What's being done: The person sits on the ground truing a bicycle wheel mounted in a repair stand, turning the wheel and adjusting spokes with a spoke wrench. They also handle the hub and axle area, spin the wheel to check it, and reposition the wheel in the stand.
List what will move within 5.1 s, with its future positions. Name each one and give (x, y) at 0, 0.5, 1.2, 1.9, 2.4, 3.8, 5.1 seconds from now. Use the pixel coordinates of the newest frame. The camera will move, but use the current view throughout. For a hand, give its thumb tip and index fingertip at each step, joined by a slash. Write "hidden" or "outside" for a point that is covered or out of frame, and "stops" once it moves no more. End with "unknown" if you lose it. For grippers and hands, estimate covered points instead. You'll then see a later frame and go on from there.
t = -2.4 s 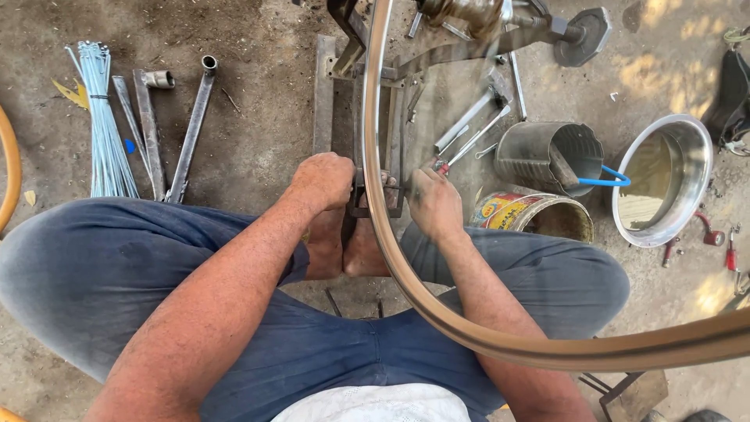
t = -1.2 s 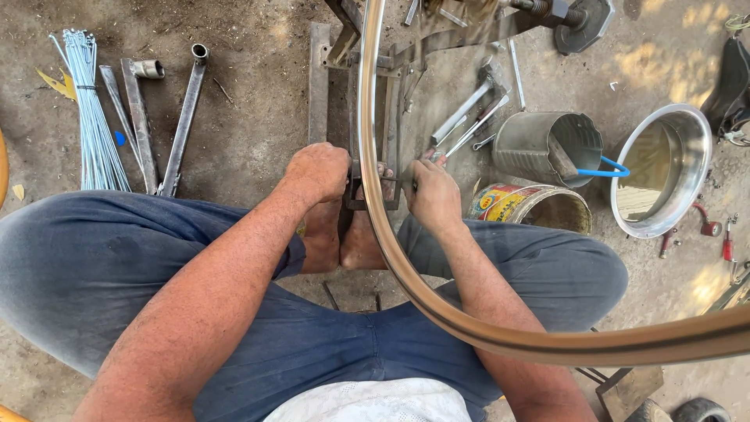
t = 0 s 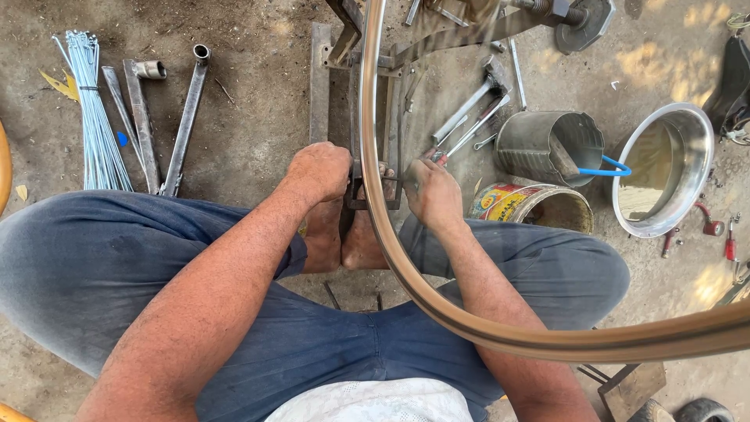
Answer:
blue-rimmed spoked bicycle wheel: (490, 64) (490, 64) (489, 66) (489, 65) (488, 66) (501, 19) (500, 36)
right hand: (408, 183)/(414, 176) (410, 183)/(412, 176) (409, 183)/(412, 176) (408, 182)/(412, 176) (410, 182)/(413, 176) (375, 267)/(397, 254) (377, 267)/(390, 266)

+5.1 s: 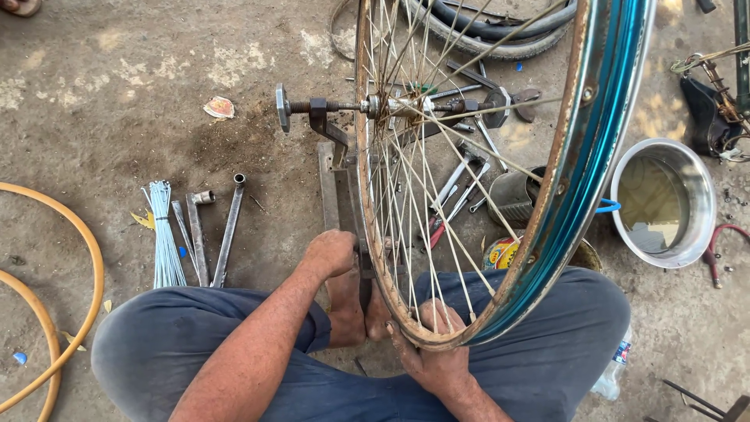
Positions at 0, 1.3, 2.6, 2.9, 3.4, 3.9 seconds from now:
blue-rimmed spoked bicycle wheel: (451, 123) (422, 113) (428, 112) (443, 115) (446, 124) (447, 120)
round metal spoke wrench: hidden (242, 141) (278, 102) (279, 164) hidden hidden
left hand: (344, 253)/(350, 249) (223, 100)/(245, 113) (306, 94)/(282, 92) (305, 166)/(300, 164) (350, 220)/(340, 210) (356, 228)/(344, 216)
right hand: (392, 324)/(403, 322) (494, 138)/(510, 120) (493, 133)/(490, 118) (438, 309)/(446, 281) (416, 317)/(412, 309) (423, 321)/(421, 313)

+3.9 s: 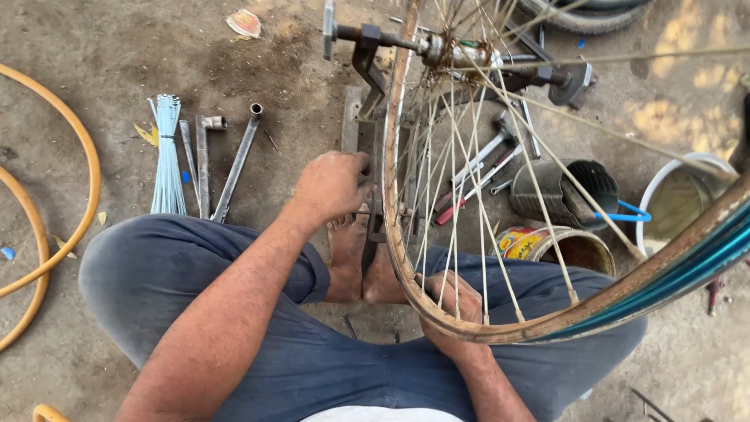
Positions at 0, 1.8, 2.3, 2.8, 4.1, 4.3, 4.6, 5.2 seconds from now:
blue-rimmed spoked bicycle wheel: (498, 88) (474, 76) (519, 66) (499, 59) (508, 80) (506, 76) (504, 71) (331, 108)
left hand: (371, 188)/(360, 172) (404, 182)/(407, 171) (397, 162)/(389, 152) (395, 57)/(395, 65) (399, 47)/(395, 55) (399, 44)/(396, 46) (394, 45)/(396, 41) (333, 209)/(334, 197)

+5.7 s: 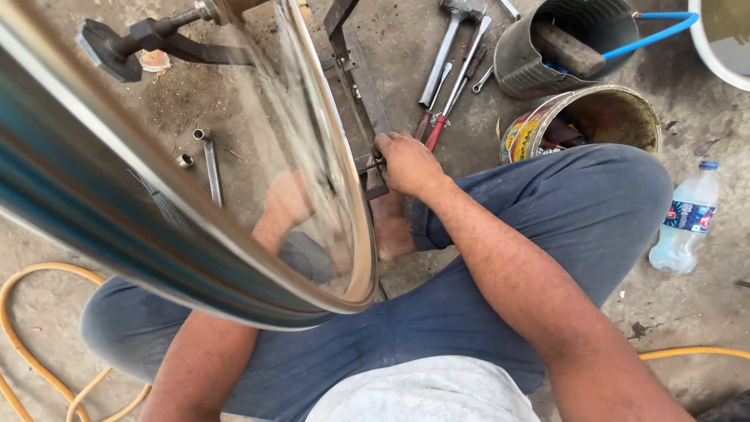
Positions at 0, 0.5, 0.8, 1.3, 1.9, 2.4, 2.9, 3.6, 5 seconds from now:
blue-rimmed spoked bicycle wheel: (223, 117) (226, 115) (219, 122) (219, 124) (215, 123) (211, 128) (222, 127) (234, 130) (213, 135)
left hand: (324, 191)/(316, 186) (327, 192)/(319, 184) (325, 188)/(320, 178) (325, 192)/(318, 185) (322, 190)/(313, 180) (330, 248)/(322, 227) (367, 283)/(362, 270) (368, 278)/(367, 270) (374, 308)/(350, 281)
right hand: (388, 164)/(381, 150) (390, 164)/(382, 156) (391, 161)/(382, 152) (388, 164)/(384, 155) (372, 171)/(383, 156) stops

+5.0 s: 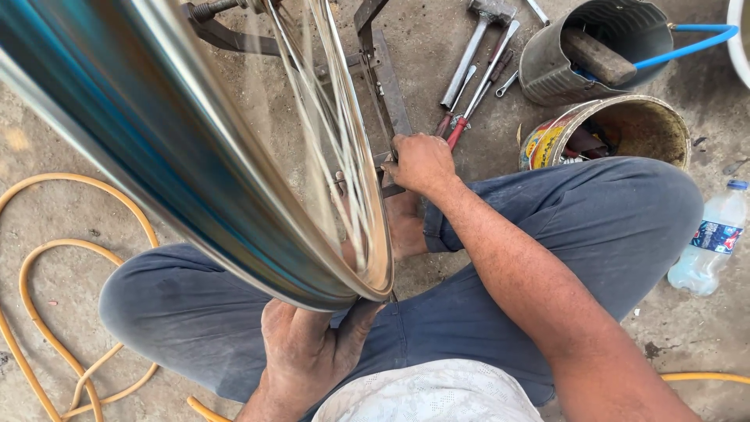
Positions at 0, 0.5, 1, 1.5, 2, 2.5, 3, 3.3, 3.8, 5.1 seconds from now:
blue-rimmed spoked bicycle wheel: (240, 117) (247, 118) (243, 118) (242, 115) (243, 115) (268, 119) (266, 103) (258, 97) (258, 115) (232, 101)
left hand: (385, 301)/(363, 271) (387, 305)/(361, 271) (386, 304)/(364, 283) (382, 306)/(358, 284) (357, 306)/(328, 267) (373, 266)/(373, 258) (331, 299)/(290, 270) (334, 299)/(282, 268) (322, 310)/(287, 279) (360, 268)/(356, 237)

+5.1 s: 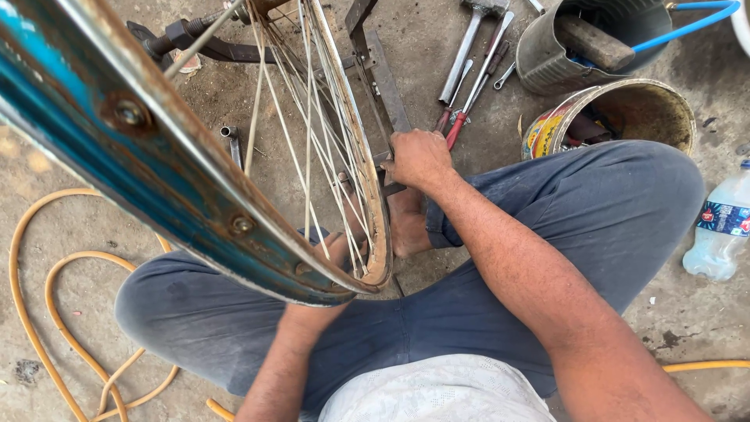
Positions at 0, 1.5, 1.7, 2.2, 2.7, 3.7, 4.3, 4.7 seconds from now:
blue-rimmed spoked bicycle wheel: (229, 111) outside stops
round metal spoke wrench: hidden hidden hidden hidden hidden (127, 222) (178, 166) (220, 175)
left hand: (364, 267)/(359, 237) (135, 159)/(149, 164) (56, 235)/(85, 236) (295, 209)/(291, 202) (305, 219)/(291, 205) (116, 225)/(113, 191) (170, 171)/(166, 134) (214, 177)/(217, 147)
right hand: (385, 169)/(401, 151) (421, 149)/(434, 131) (436, 136)/(457, 128) (442, 102)/(438, 90) (440, 136)/(447, 121) (421, 144)/(436, 123) (409, 154)/(425, 138) (408, 156)/(430, 136)

